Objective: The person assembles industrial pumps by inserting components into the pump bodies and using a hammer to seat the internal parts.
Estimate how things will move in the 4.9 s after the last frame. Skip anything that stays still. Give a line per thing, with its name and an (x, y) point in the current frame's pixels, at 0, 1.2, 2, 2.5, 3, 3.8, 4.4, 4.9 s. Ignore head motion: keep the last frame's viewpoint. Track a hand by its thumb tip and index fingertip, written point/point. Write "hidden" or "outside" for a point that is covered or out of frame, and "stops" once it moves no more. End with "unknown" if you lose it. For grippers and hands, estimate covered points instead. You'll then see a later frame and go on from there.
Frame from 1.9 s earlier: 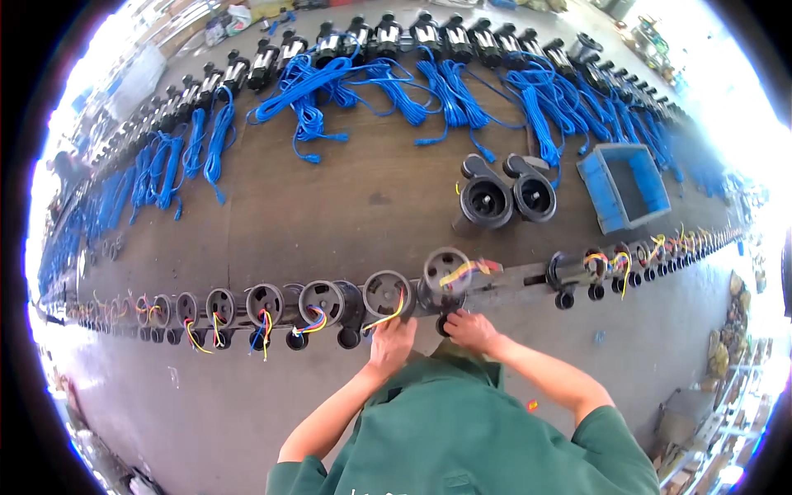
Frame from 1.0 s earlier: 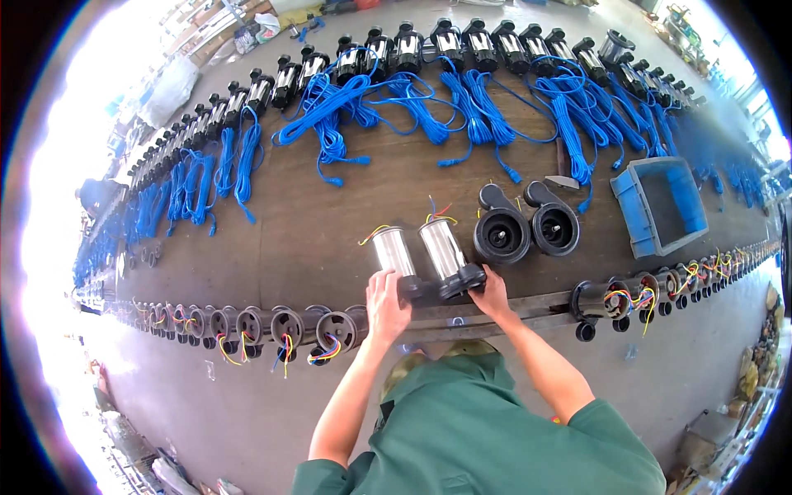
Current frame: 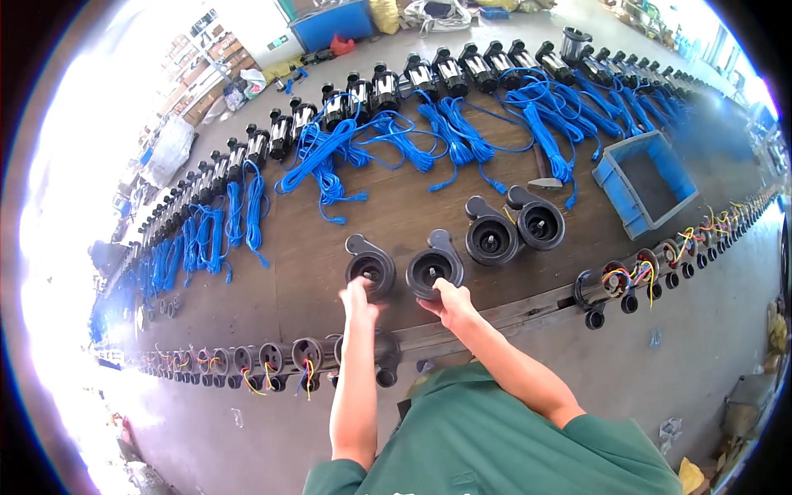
steel pump body with black housing: (434, 270) (431, 252) stops
steel pump body with black housing: (370, 271) (382, 272) (394, 256) (379, 268) stops
steel pump body with black housing: (356, 355) (356, 355) (356, 355) (356, 355) (364, 354) (345, 313) (351, 308) (335, 274)
steel pump body with black housing: (308, 356) (308, 356) (308, 356) (308, 356) (332, 351) (325, 316) (330, 314) (294, 288)
left hand: (362, 279)/(358, 275) (387, 288)/(385, 281) (394, 265)/(381, 254) (380, 380)/(378, 375) (356, 391)/(353, 388) (341, 354)/(341, 348) (342, 341)/(339, 336) (297, 295)/(310, 295)
right hand: (431, 283)/(427, 283) (433, 267)/(434, 267) (391, 365)/(401, 356) (383, 404)/(388, 391) (399, 386)/(399, 382) (382, 344)/(383, 314) (385, 334)/(385, 321) (344, 288)/(347, 297)

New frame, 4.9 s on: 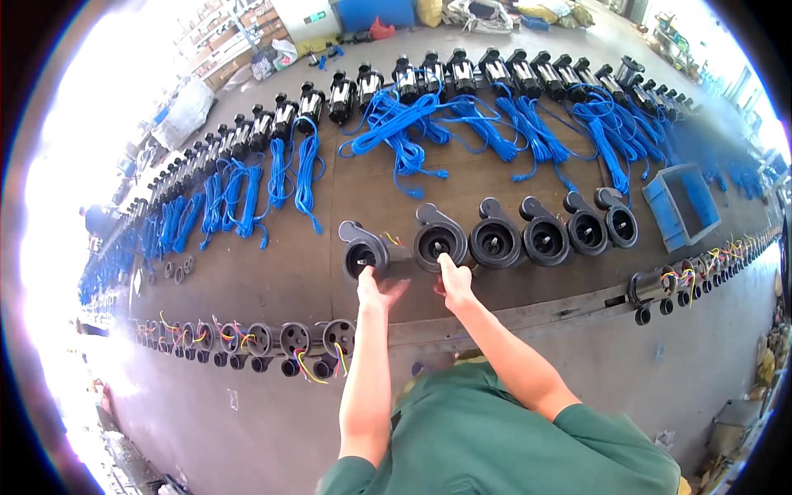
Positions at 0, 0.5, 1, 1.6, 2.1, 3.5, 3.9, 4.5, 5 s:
steel pump body with black housing: (365, 256) (374, 264) stops
steel pump body with black housing: (339, 338) (339, 338) (339, 338) (347, 345) (317, 316) (328, 272) (330, 273) stops
steel pump body with black housing: (296, 340) (296, 340) (296, 340) (302, 350) (299, 316) (290, 281) stops
steel pump body with black housing: (231, 338) (231, 338) (231, 338) (231, 338) (231, 338) (231, 338) (231, 338) (231, 338) (260, 335)
left hand: (367, 265)/(377, 267) (380, 279)/(364, 275) (395, 280)/(377, 275) (331, 393)/(326, 387) (324, 369)/(320, 356) (290, 298)/(295, 285) (292, 299)/(298, 288) (280, 399)/(283, 396) (273, 366)/(281, 366)
right hand: (433, 260)/(433, 271) (434, 263)/(430, 271) (442, 267)/(433, 285) (380, 387)/(377, 377) (359, 348)/(358, 331) (337, 286)/(338, 284) (343, 287)/(347, 288) (325, 345)/(337, 341) (301, 365)/(307, 373)

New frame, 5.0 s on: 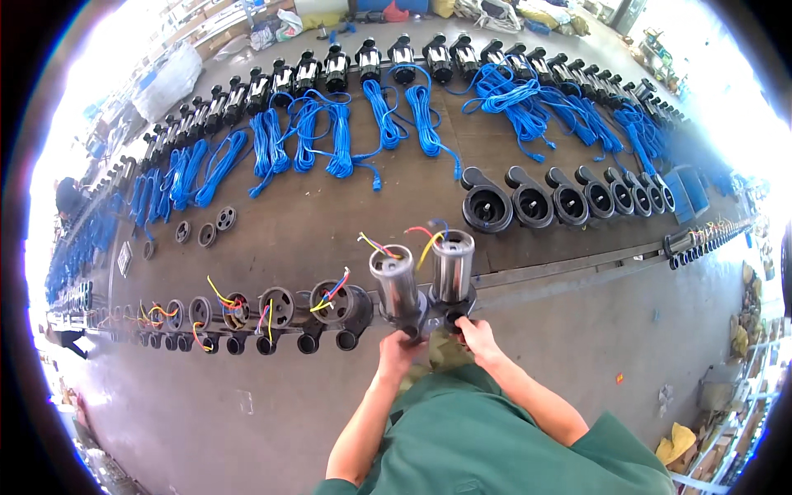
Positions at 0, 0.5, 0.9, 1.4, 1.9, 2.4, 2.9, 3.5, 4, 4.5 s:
steel pump body with black housing: (452, 272) (440, 235) (435, 240) (432, 213) stops
steel pump body with black housing: (397, 287) (383, 255) (374, 241) (371, 225) (375, 222) stops
left hand: (402, 329)/(411, 328) (385, 292)/(369, 276) (369, 268)/(358, 256) (364, 251)/(356, 235) (365, 246)/(364, 242) (372, 285)/(373, 287) (363, 305)/(368, 305) (398, 302)/(403, 304) (413, 294)/(417, 298) (424, 291)/(430, 294)
right hand: (456, 317)/(454, 328) (461, 281)/(467, 258) (439, 269)/(441, 262) (427, 233)/(419, 243) (451, 258)/(460, 248) (473, 251)/(485, 222) (474, 263)/(469, 239) (592, 294)/(596, 296) (579, 410)/(588, 399) (576, 343)/(591, 329)

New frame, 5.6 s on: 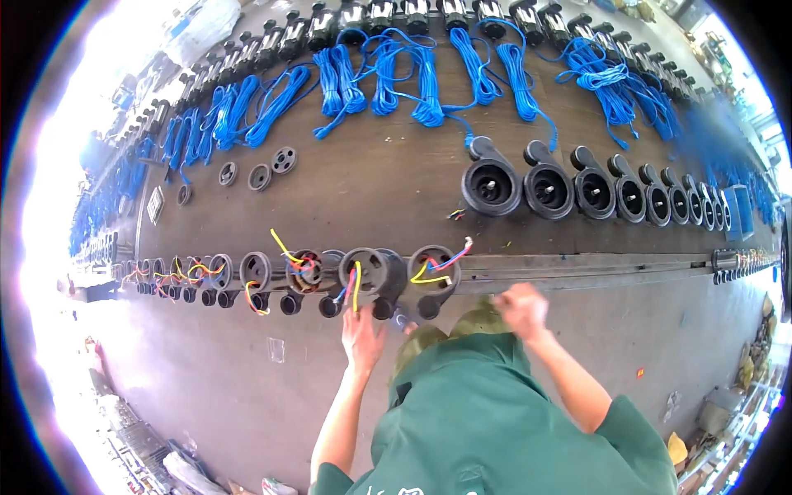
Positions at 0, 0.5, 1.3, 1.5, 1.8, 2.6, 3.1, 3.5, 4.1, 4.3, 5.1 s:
steel pump body with black housing: (434, 272) (431, 262) (404, 222) (410, 176) (413, 168) (428, 183) (321, 196) stops
steel pump body with black housing: (368, 275) (366, 248) (354, 207) (355, 189) (353, 199) (364, 189) hidden hidden hidden hidden hidden
steel pump body with black housing: (256, 271) (256, 271) (256, 271) (256, 271) (256, 271) (256, 271) (256, 271) (285, 259) (280, 239) (290, 214) (259, 211)
steel pump body with black housing: (220, 272) (220, 272) (220, 272) (220, 272) (220, 272) (220, 272) (220, 272) (230, 268) (233, 245) (245, 220) (239, 221)
left hand: (383, 326)/(373, 309) (393, 312)/(390, 303) (362, 158)/(352, 164) (360, 190)/(339, 161) (357, 212)/(355, 213) (373, 205)/(369, 195) (284, 324)/(280, 321) (268, 310)/(266, 305) (252, 189)/(250, 201) (253, 173)/(255, 185) (221, 333)/(221, 331)
right hand: (503, 299)/(511, 301) (440, 325)/(440, 320) (385, 174)/(404, 171) (417, 208)/(443, 189) (426, 185)/(421, 202) (433, 197)/(426, 202) (326, 333)/(324, 328) (306, 310)/(305, 305) (263, 196)/(284, 196) (271, 170)/(291, 172) (233, 319)/(242, 317)

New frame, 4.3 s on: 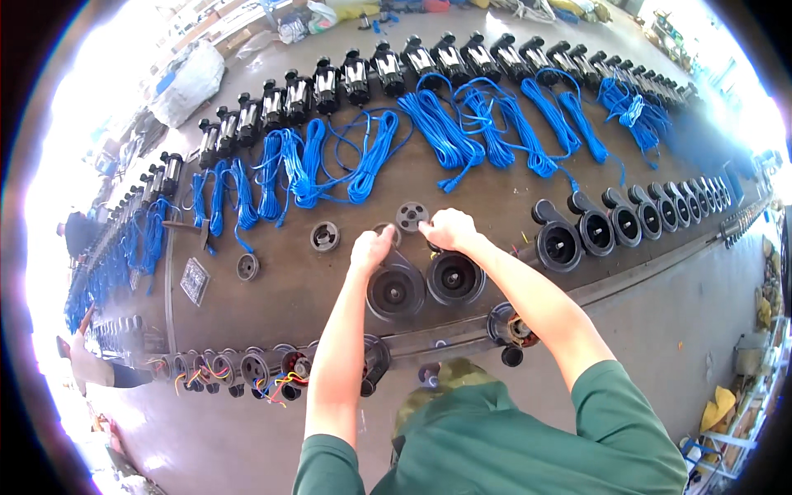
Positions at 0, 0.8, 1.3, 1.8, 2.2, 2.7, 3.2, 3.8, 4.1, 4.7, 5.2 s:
steel pump body with black housing: (258, 372) (258, 372) (279, 362) (259, 338) (265, 329) (276, 288) (255, 288) stops
steel pump body with black housing: (227, 372) (227, 372) (240, 365) (221, 343) (234, 341) (227, 314) (237, 311) stops
steel pump body with black housing: hidden hidden (186, 367) (186, 367) (186, 367) (186, 367) (186, 367) (186, 367) (186, 367) (186, 367) (205, 367)
steel pump body with black housing: hidden hidden (168, 367) (168, 367) (168, 367) (168, 367) (168, 367) (172, 350) (170, 360) (168, 329) (159, 329)
steel pump body with black housing: hidden hidden (156, 369) (156, 369) (156, 369) (156, 369) (156, 369) (153, 354) (156, 364) (149, 335) (149, 335)
left hand: (387, 232)/(380, 247) (386, 425)/(380, 423) (274, 399)/(269, 389) (263, 375)/(254, 368) (244, 294)/(244, 299) (226, 262)/(228, 266) (190, 399)/(185, 393) (179, 371)/(172, 366) (159, 338)/(161, 339) (149, 313)/(149, 310) (223, 396)/(221, 389)
right hand: (422, 228)/(438, 229) (403, 405)/(406, 399) (312, 403)/(309, 393) (279, 374)/(281, 360) (250, 291)/(268, 288) (242, 247)/(264, 246) (178, 403)/(178, 403) (195, 382)/(192, 377) (165, 340)/(174, 337) (155, 305)/(161, 298) (232, 407)/(235, 404)

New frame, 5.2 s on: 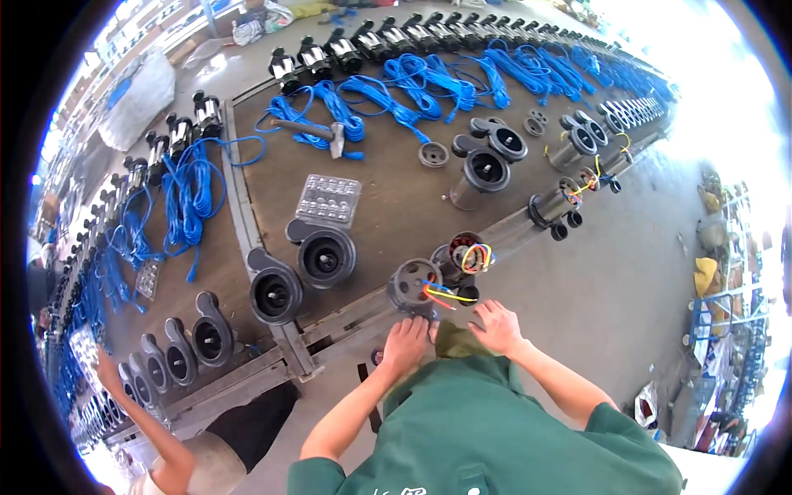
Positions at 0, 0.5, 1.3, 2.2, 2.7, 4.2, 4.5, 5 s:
steel pump body with black housing: (504, 142) (504, 142) (504, 142) (498, 148) (494, 161) (512, 157) (512, 157) hidden
steel pump body with black housing: (483, 172) (483, 172) (483, 172) (479, 172) (454, 182) (473, 176) (473, 176) hidden
steel pump body with black housing: (416, 287) (394, 228) (369, 235) (397, 214) (397, 214) hidden hidden hidden
left hand: (421, 341)/(421, 329) (413, 271)/(397, 273) (353, 177)/(344, 192) (474, 192)/(451, 184) (445, 202)/(427, 193) (524, 387)/(517, 387) (546, 352)/(539, 355) (605, 369)/(604, 367)
right hand: (469, 325)/(474, 316) (477, 293)/(482, 280) (486, 250)/(487, 248) (496, 162)/(492, 163) (488, 178)/(485, 177) (602, 304)/(594, 299) (562, 265)/(557, 260) (579, 274)/(574, 267)

